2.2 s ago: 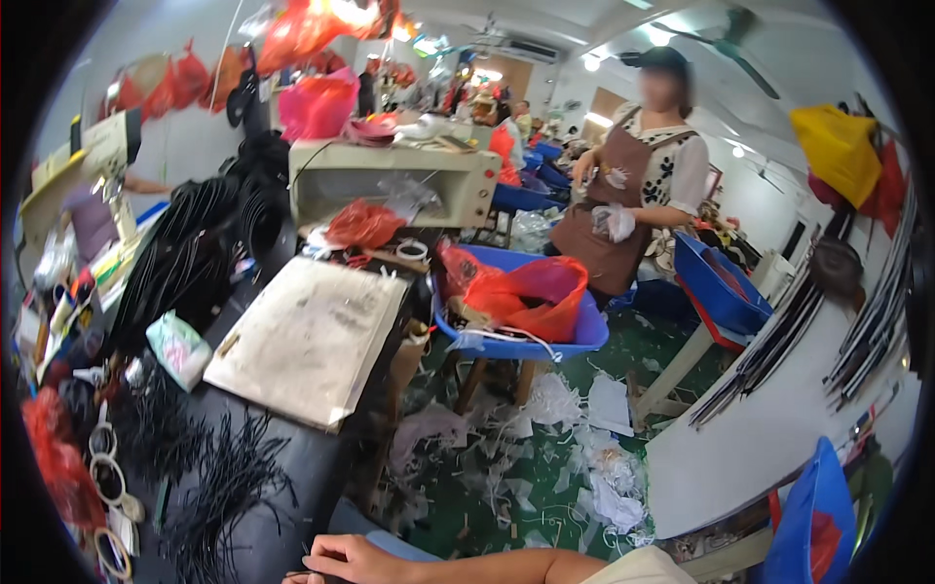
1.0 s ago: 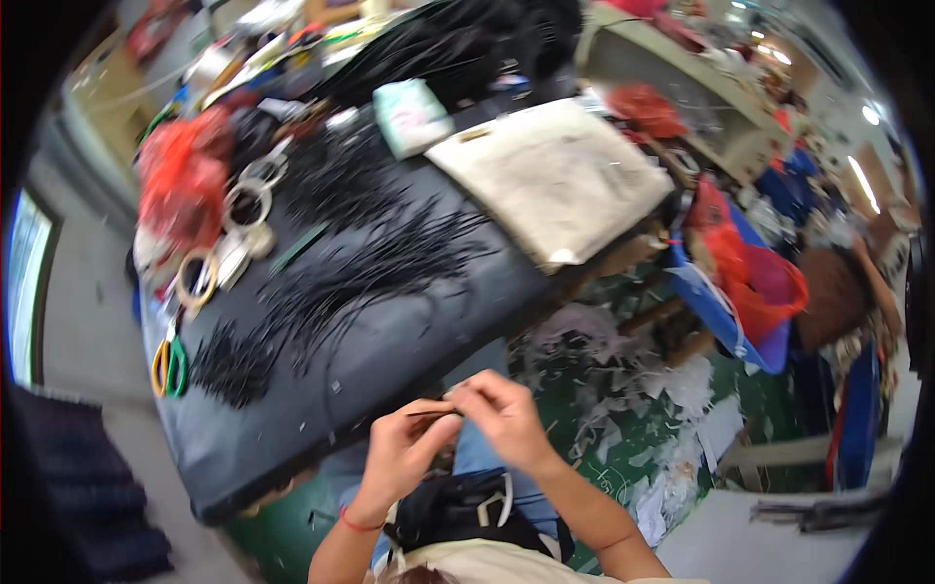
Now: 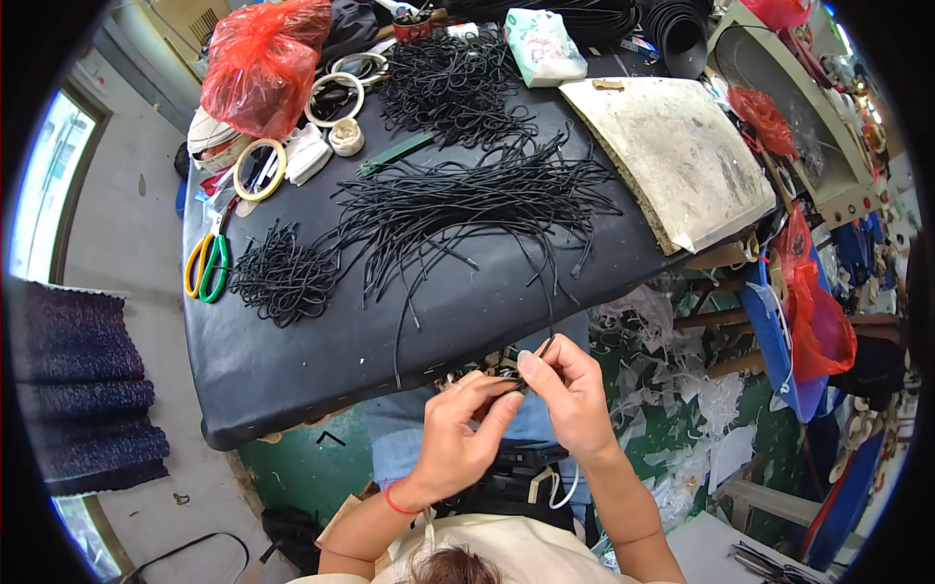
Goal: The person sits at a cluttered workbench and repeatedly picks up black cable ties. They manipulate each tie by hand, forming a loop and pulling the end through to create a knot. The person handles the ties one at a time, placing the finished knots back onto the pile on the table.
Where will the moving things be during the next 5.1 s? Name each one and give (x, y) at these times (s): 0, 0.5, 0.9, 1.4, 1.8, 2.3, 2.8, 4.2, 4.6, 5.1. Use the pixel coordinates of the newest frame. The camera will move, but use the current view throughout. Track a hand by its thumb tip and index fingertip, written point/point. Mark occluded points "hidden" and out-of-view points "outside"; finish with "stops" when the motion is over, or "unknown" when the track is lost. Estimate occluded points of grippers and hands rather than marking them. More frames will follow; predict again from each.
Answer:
black cord tie: (516, 380) (510, 374) (506, 363) (513, 362) (512, 385) (504, 357) (482, 363) hidden hidden hidden
black cord tie: hidden hidden hidden hidden hidden hidden hidden (373, 344) (444, 323) (433, 324)
left hand: (516, 395)/(514, 383) (501, 384)/(505, 379) (495, 373)/(506, 370) (511, 385)/(514, 367) (504, 391)/(502, 386) (472, 358)/(494, 354) (457, 365)/(474, 353) (353, 355)/(358, 343) (417, 366)/(424, 354) (434, 345)/(441, 327)
right hand: (527, 357)/(533, 375) (527, 370)/(521, 374) (533, 365)/(522, 369) (519, 358)/(520, 356) (522, 354)/(522, 368) (518, 348)/(512, 358) (533, 333)/(496, 358) (413, 340)/(382, 320) (473, 293)/(469, 275) (450, 336)/(442, 321)

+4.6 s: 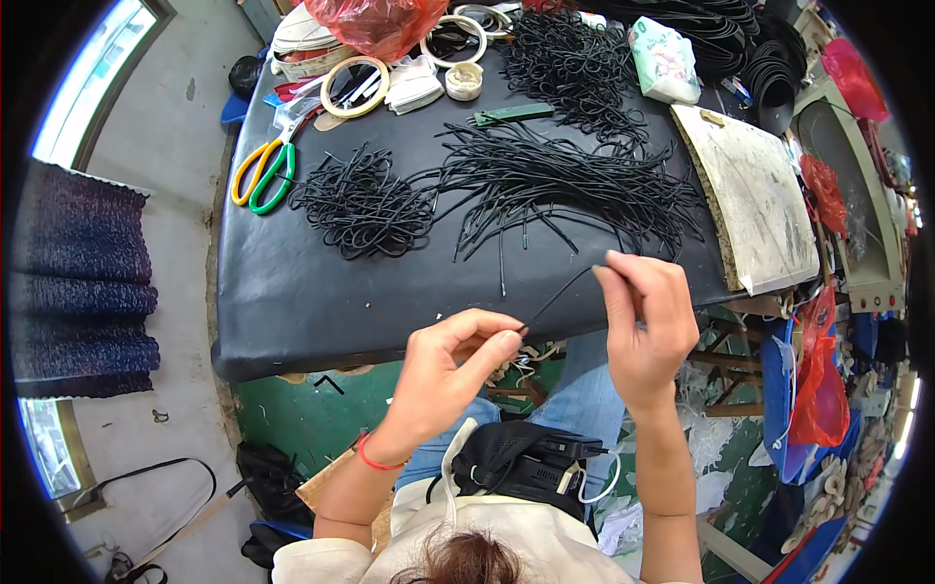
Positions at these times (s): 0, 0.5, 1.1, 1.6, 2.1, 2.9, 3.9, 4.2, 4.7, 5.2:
black cord tie: (555, 298) (536, 296) (522, 315) (547, 317) (565, 342) (540, 320) (570, 358) (575, 357) (575, 348) (569, 353)
left hand: (510, 335)/(515, 324) (532, 318)/(537, 301) (513, 299)/(520, 299) (537, 321)/(546, 324) (543, 344)/(550, 334) (518, 328)/(518, 313) (563, 367)/(560, 340) (574, 370)/(573, 369) (563, 367)/(565, 359) (565, 364)/(564, 346)
right hand: (595, 276)/(605, 258) (552, 313)/(550, 295) (567, 331)/(569, 312) (567, 331)/(570, 313) (588, 325)/(591, 308) (555, 345)/(554, 340) (579, 321)/(571, 330) (592, 316)/(585, 326) (596, 317)/(580, 328) (578, 331)/(576, 337)

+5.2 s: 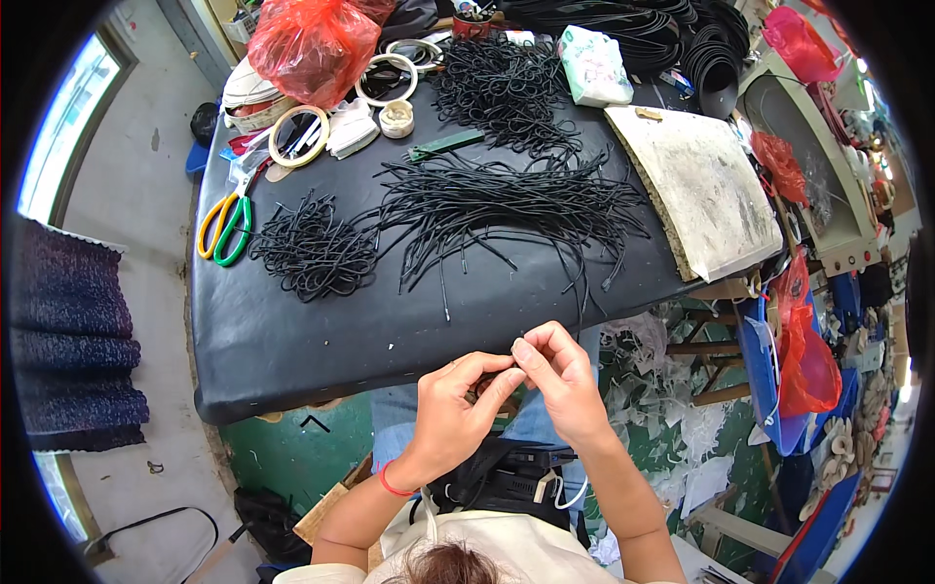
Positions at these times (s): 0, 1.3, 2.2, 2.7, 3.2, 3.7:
black cord tie: (517, 366) (518, 335) (509, 341) (517, 343) (520, 343) (527, 358)
left hand: (515, 377)/(513, 361) (507, 341)/(517, 328) (499, 342)/(503, 343) (509, 352)/(505, 350) (510, 354)/(516, 340) (524, 374)/(522, 362)
right hand: (522, 345)/(522, 351) (543, 333)/(541, 336) (557, 324)/(533, 319) (528, 353)/(522, 347) (541, 345)/(529, 339) (529, 340)/(531, 351)

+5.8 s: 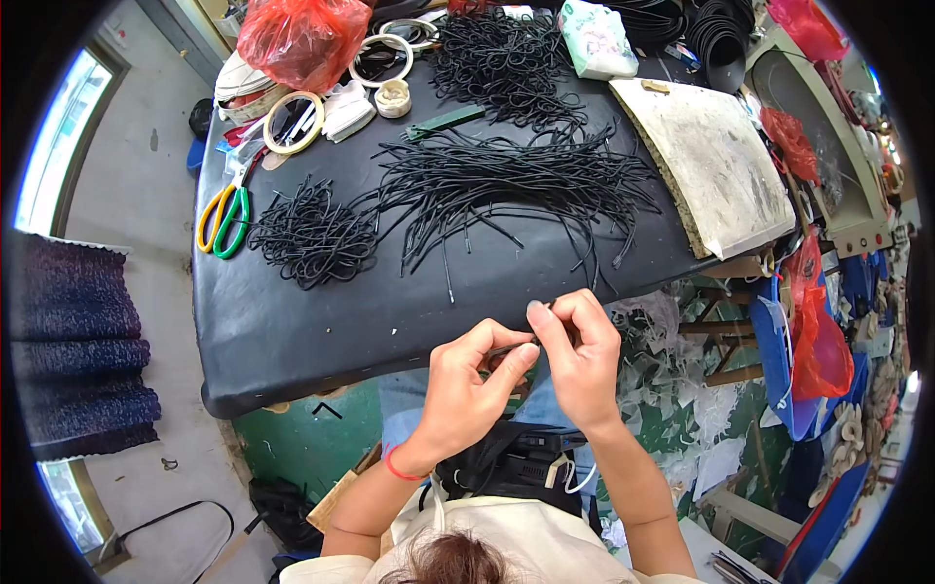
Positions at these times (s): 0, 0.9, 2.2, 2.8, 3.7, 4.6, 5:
black cord tie: (536, 336) (508, 323) (492, 327) (491, 328) hidden hidden hidden
black cord tie: hidden hidden hidden hidden (511, 305) (460, 299) (401, 295)
left hand: (527, 350)/(524, 346) (462, 309)/(497, 314) (482, 329)/(486, 316) (467, 326)/(478, 315) (476, 336)/(485, 319) (454, 306)/(472, 301) (354, 288)/(343, 282)
right hand: (534, 310)/(541, 324) (575, 283)/(522, 310) (510, 336)/(500, 325) (534, 301)/(500, 315) (548, 292)/(547, 272) (486, 310)/(476, 289) (531, 210)/(527, 192)

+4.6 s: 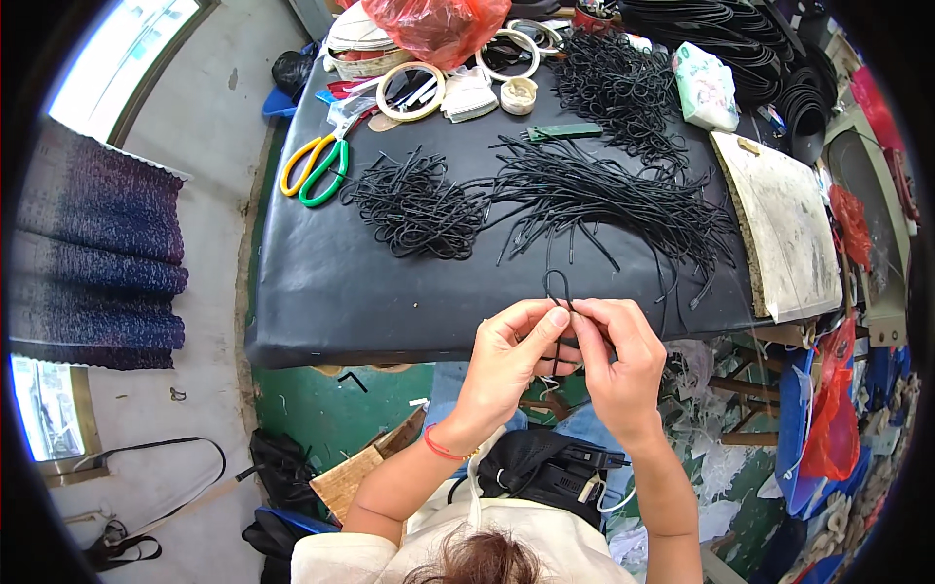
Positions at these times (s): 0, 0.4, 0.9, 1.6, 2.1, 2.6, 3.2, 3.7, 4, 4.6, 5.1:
black cord tie: (562, 305) (506, 287) (438, 268) (595, 357) (586, 355) (587, 347) (591, 347) (595, 355) (590, 352) (592, 353) (584, 357)
left hand: (556, 310)/(569, 309) (458, 269)/(445, 261) (411, 271)/(409, 265) (588, 354)/(595, 351) (514, 313)/(568, 340) (578, 354)/(581, 333) (576, 352)/(584, 335) (582, 363)/(590, 346) (582, 359)/(589, 345) (578, 356)/(583, 343) (575, 374)/(574, 348)
right hand: (584, 321)/(582, 299) (639, 237)/(638, 220) (571, 303)/(574, 286) (610, 366)/(615, 355) (641, 342)/(601, 343) (603, 358)/(596, 342) (613, 348)/(605, 339) (611, 345)/(606, 349) (603, 352)/(603, 351) (606, 364)/(614, 351) (599, 367)/(606, 357)

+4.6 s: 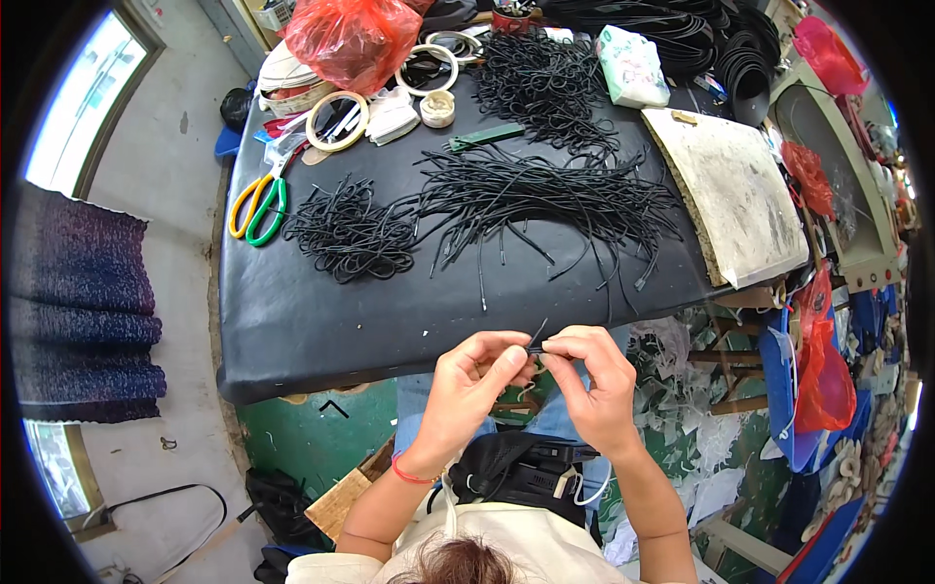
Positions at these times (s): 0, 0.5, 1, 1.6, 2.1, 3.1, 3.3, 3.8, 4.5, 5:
black cord tie: (533, 349) (525, 354) (529, 359) (537, 364) (522, 355) (534, 370) (536, 366) (539, 361) (527, 357) (523, 352)
left hand: (518, 354)/(525, 341) (520, 372)/(515, 346) (522, 375)/(518, 348) (529, 383)/(532, 366) (520, 370)/(514, 352) (523, 372)/(529, 356) (525, 375)/(531, 359) (526, 369)/(528, 355) (509, 360)/(518, 358) (511, 356)/(511, 356)
right hand: (549, 358)/(554, 344) (542, 362)/(547, 351) (548, 361)/(547, 356) (541, 347)/(542, 360) (566, 332)/(550, 338) (541, 344)/(540, 353) (537, 349)/(538, 356) (555, 322)/(551, 340) (532, 353)/(537, 351) (525, 354)/(531, 351)

